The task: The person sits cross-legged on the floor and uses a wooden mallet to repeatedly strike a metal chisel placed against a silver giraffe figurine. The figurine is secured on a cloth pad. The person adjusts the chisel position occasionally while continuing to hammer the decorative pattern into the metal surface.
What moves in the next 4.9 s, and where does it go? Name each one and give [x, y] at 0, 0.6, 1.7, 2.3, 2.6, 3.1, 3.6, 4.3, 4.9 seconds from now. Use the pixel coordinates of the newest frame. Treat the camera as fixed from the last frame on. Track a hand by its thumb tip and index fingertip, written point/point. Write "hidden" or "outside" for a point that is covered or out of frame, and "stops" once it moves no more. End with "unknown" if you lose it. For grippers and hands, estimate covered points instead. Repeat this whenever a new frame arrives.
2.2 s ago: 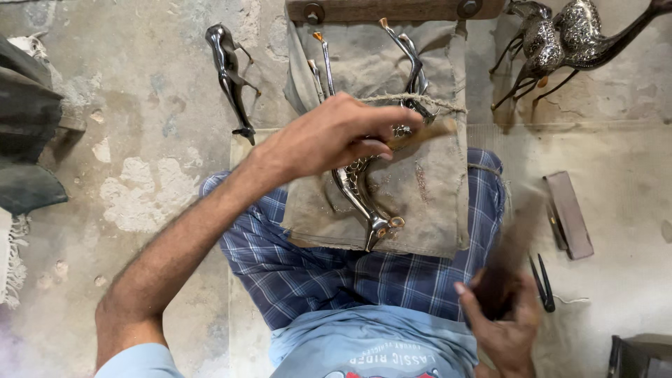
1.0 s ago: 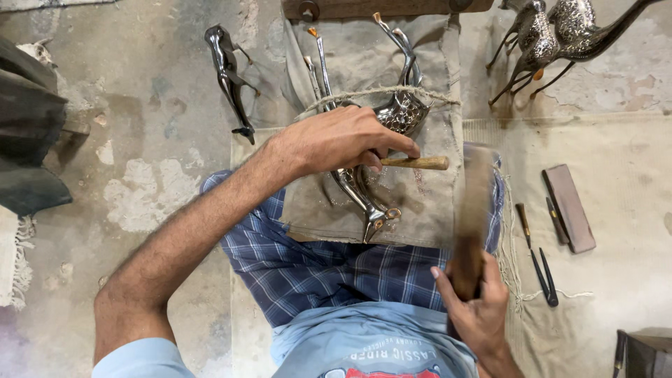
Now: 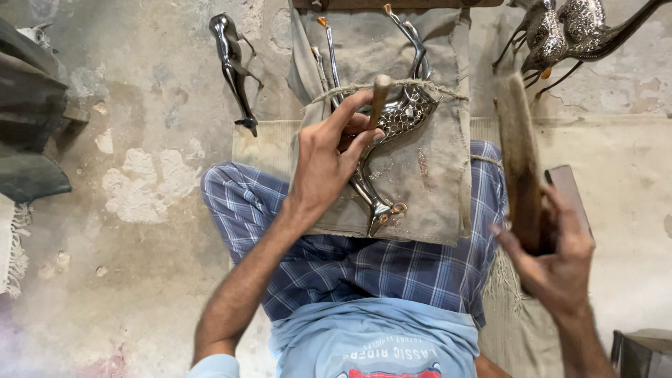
wooden mallet stick: [520, 168] [485, 108] [511, 71] [481, 90] [483, 88] [488, 88] [526, 58] [526, 59] [492, 89]
right hand: [498, 226]/[533, 187] [529, 155]/[527, 98] [552, 129]/[557, 51] [553, 130]/[537, 57] [559, 125]/[531, 58] [551, 134]/[520, 67] [557, 120]/[555, 37] [555, 124]/[555, 42] [556, 137]/[529, 71]

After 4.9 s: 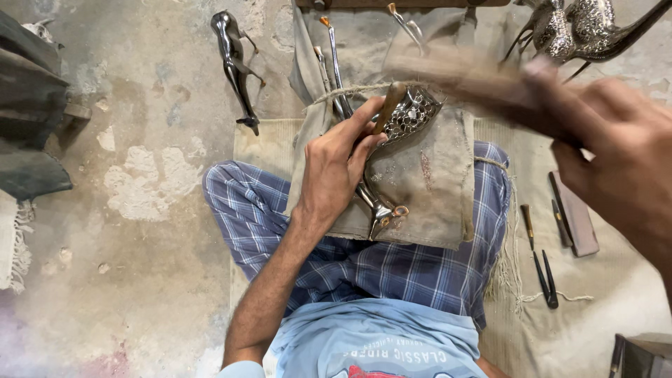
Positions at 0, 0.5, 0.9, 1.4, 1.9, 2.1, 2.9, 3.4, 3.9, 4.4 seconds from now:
wooden-handled chisel: [383, 117] [385, 118] [386, 119] [388, 119] [392, 122] [396, 124] [413, 132] [416, 135] [419, 138] [421, 140]
wooden mallet stick: [496, 92] [491, 100] [537, 71] [515, 98] [497, 115] [500, 124] [558, 119] [561, 149] [567, 167] [560, 175]
left hand: [380, 138]/[376, 96] [379, 138]/[380, 96] [381, 140]/[383, 96] [380, 143]/[386, 97] [384, 145]/[395, 99] [382, 151]/[394, 106] [404, 145]/[424, 117] [405, 144]/[429, 120] [399, 142]/[430, 125] [399, 141]/[431, 126]
right hand: [559, 140]/[533, 75] [562, 135]/[533, 77] [557, 137]/[564, 57] [550, 153]/[547, 78] [550, 163]/[539, 98] [548, 172]/[539, 112] [535, 185]/[587, 139] [554, 175]/[590, 142] [563, 182]/[595, 158] [561, 192]/[595, 167]

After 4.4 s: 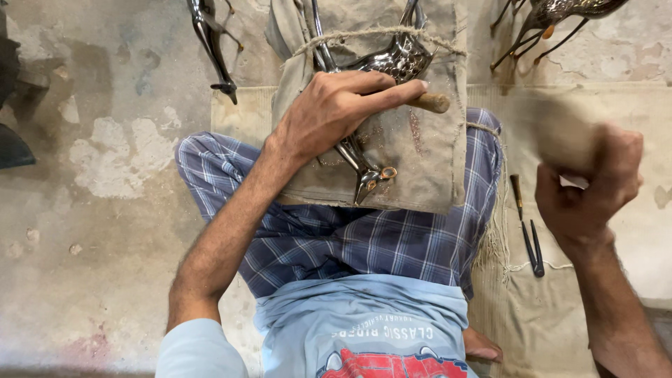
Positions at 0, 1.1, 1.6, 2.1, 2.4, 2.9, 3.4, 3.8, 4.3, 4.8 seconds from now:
wooden-handled chisel: [410, 100] [412, 97] [412, 96] [410, 95] [409, 99] [411, 98] [412, 100] [401, 75] [411, 87] [424, 93]
wooden mallet stick: [561, 136] [534, 117] [531, 112] [542, 116] [599, 117] [592, 120] [604, 124] [527, 132] [577, 137] [521, 124]
left hand: [386, 103]/[421, 83] [393, 106]/[429, 75] [391, 104]/[426, 74] [393, 107]/[422, 73] [393, 108]/[420, 78] [390, 105]/[424, 75] [391, 108]/[426, 79] [385, 88]/[408, 68] [400, 104]/[425, 65] [401, 100]/[433, 72]
right hand: [560, 155]/[601, 126] [556, 158]/[581, 115] [559, 158]/[577, 115] [561, 148]/[592, 114] [560, 161]/[606, 124] [561, 144]/[572, 108] [557, 157]/[567, 117] [539, 181]/[563, 126] [489, 173]/[506, 159] [529, 166]/[559, 130]

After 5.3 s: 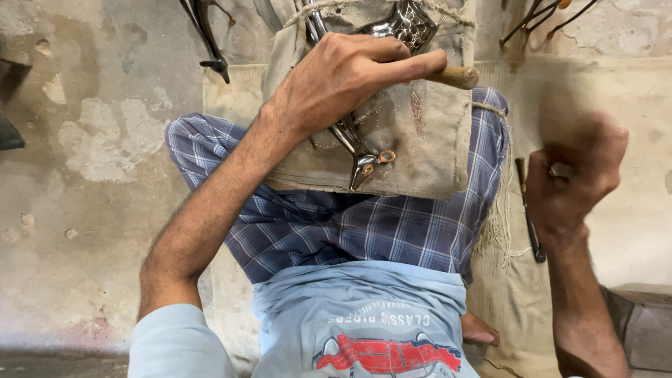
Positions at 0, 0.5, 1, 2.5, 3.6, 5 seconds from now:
wooden-handled chisel: [433, 76] [432, 76] [436, 74] [434, 75] [433, 75] [441, 47]
wooden mallet stick: [567, 118] [526, 113] [532, 107] [535, 104] [572, 110] [576, 107]
left hand: [394, 75]/[441, 52] [398, 73]/[446, 52] [397, 71]/[446, 50] [405, 82]/[449, 49] [387, 69]/[444, 47] [415, 70]/[458, 16]
right hand: [553, 149]/[598, 111] [547, 155]/[566, 117] [539, 156]/[572, 123] [554, 158]/[582, 123] [568, 166]/[603, 123] [510, 156]/[539, 134]

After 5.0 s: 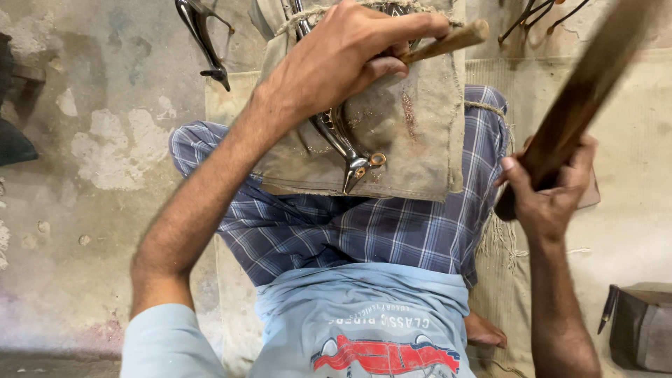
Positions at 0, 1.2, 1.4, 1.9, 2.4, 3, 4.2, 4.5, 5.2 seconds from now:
wooden-handled chisel: [428, 51] [432, 67] stops
wooden mallet stick: [575, 105] [586, 114] [556, 118] [594, 141] [588, 140] [512, 118] [593, 141] [521, 124] [543, 121]
left hand: [405, 74]/[443, 20] [414, 68]/[452, 44] [412, 67]/[455, 41] [409, 65]/[451, 45] [408, 68]/[446, 49] [410, 68]/[450, 42] [411, 73]/[457, 41] [406, 74]/[448, 43] [405, 72]/[453, 41]
right hand: [509, 157]/[538, 134] [494, 168]/[528, 153] [495, 172]/[533, 149] [496, 175]/[539, 144] [493, 177]/[532, 151] [489, 173]/[520, 153] [496, 177]/[533, 153] [492, 176]/[515, 161] [507, 177]/[536, 150]

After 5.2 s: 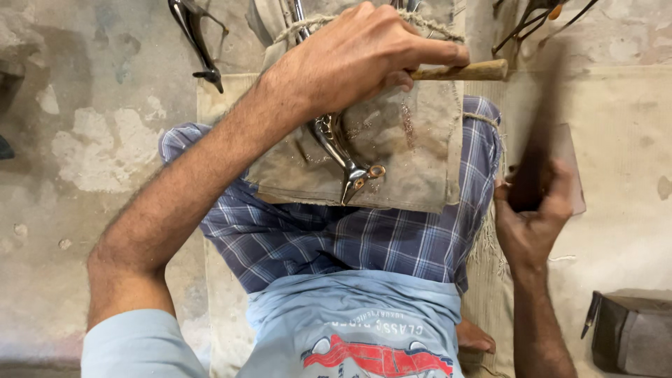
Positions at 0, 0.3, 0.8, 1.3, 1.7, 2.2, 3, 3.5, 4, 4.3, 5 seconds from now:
wooden-handled chisel: [439, 73] [439, 69] [438, 74] [435, 74] [437, 75] [436, 77] [436, 46] [448, 51] [449, 57] stops
wooden mallet stick: [542, 128] [591, 129] [546, 119] [580, 120] [553, 132] [592, 144] [579, 181] [542, 105] [552, 114] [614, 105] [614, 109]
left hand: [412, 77]/[462, 48] [414, 78]/[464, 39] [407, 77]/[456, 48] [408, 82]/[461, 46] [404, 80]/[460, 51] [405, 79]/[460, 52] [418, 73]/[445, 18] [422, 69]/[462, 26] [422, 63]/[467, 35] [420, 62]/[467, 37] [415, 60]/[458, 34]
right hand: [505, 182]/[535, 157] [511, 179]/[548, 157] [506, 178]/[550, 150] [528, 182]/[572, 143] [519, 189]/[572, 150] [509, 192]/[563, 155] [470, 195]/[488, 188] [497, 170]/[546, 139] [530, 170]/[586, 135] [538, 164]/[608, 125] [552, 160]/[617, 124]

